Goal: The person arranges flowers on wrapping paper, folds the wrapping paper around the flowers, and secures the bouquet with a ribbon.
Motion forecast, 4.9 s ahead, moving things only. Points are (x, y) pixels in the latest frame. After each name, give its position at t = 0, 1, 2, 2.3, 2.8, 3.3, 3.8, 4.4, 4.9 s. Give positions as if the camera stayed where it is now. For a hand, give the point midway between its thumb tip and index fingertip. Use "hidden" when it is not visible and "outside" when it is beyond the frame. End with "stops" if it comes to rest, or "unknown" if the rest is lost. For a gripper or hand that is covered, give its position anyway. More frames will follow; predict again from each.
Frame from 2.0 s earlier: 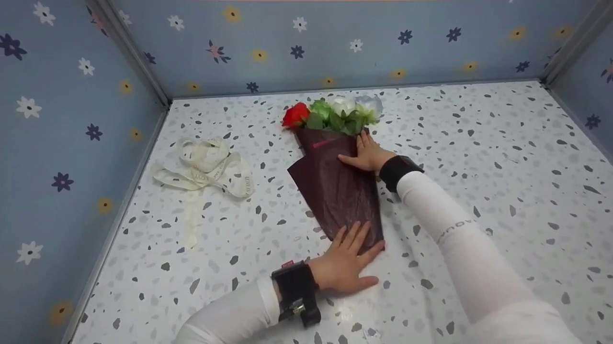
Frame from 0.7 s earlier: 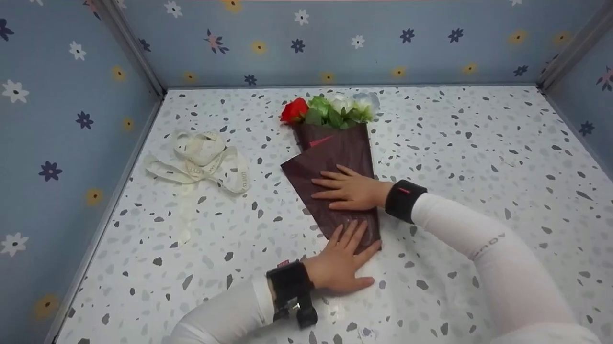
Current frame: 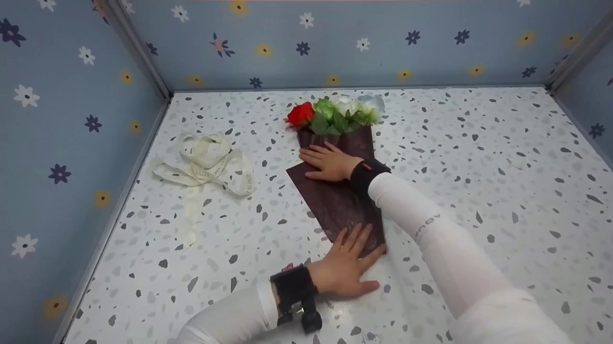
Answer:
right hand: (295, 160) (284, 149) unknown

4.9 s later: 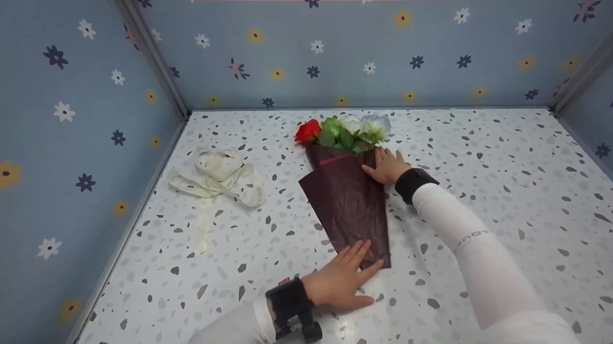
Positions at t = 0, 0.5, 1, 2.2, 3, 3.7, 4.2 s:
flower bouquet wrapped in maroon paper: (346, 182) (346, 182) (346, 182) hidden (424, 149) (438, 139) (438, 138)
right hand: (361, 155) (333, 199) (327, 187) unknown

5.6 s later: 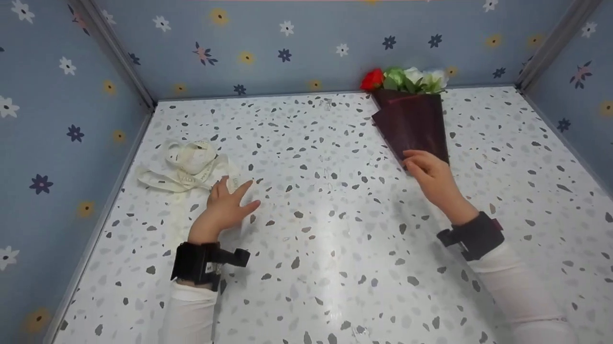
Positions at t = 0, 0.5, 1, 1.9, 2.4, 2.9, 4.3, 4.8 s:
cream ribbon: (189, 174) (187, 174) (201, 177) (254, 205) (304, 209) (308, 196) (332, 184) (333, 186)
left hand: (248, 188) (237, 199) (269, 191) (311, 219) (283, 195) (268, 194) (218, 185) (203, 186)
right hand: (398, 159) (361, 182) (343, 202) (324, 221) (337, 209) (352, 189) (440, 174) (456, 179)

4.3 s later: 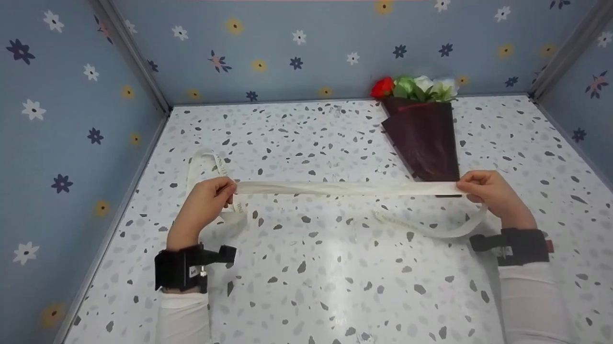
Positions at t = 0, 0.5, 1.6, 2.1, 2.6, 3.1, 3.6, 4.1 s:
cream ribbon: (340, 189) (341, 191) (343, 210) (343, 211) (342, 212) stops
left hand: (229, 188) (214, 188) (237, 218) (237, 216) (235, 213) (233, 209) (235, 202) (235, 200)
right hand: (449, 182) (466, 187) (496, 194) (490, 187) (463, 202) (466, 198) (460, 154) (442, 157)

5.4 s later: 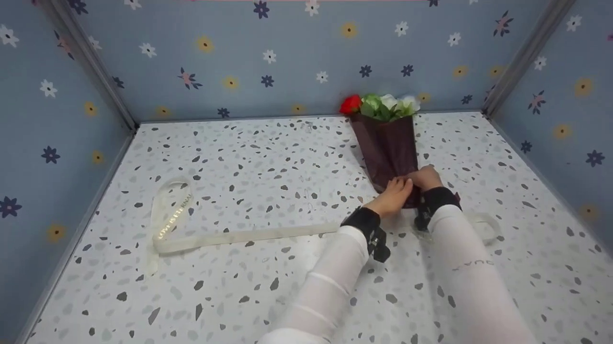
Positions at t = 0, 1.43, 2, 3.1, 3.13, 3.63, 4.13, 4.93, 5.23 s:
flower bouquet wrapped in maroon paper: (386, 143) (364, 123) (345, 117) (319, 179) stops
left hand: (402, 179) (356, 160) (338, 159) (310, 213) (311, 213) (329, 234) (332, 240) (342, 249) unknown
right hand: (406, 169) (357, 168) (340, 165) (321, 220) (321, 221) (326, 232) (331, 210) (298, 187) (296, 183)

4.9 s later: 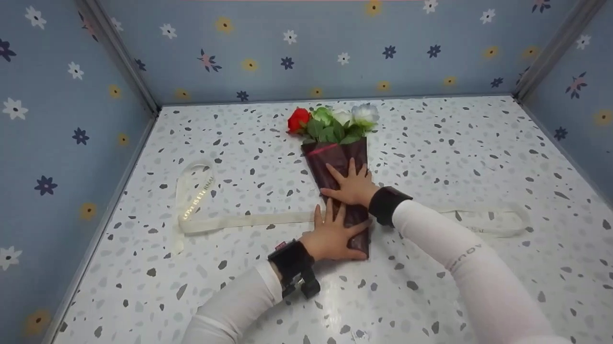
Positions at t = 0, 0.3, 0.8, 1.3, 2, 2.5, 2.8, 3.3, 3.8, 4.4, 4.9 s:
cream ribbon: (305, 217) (305, 217) (305, 217) (305, 217) (305, 217) (305, 217) (305, 217) (305, 217) (326, 225) (321, 224) (340, 202)
right hand: (318, 172) (316, 168) (316, 166) (321, 163) (327, 164) (326, 209) (323, 249) (329, 216) stops

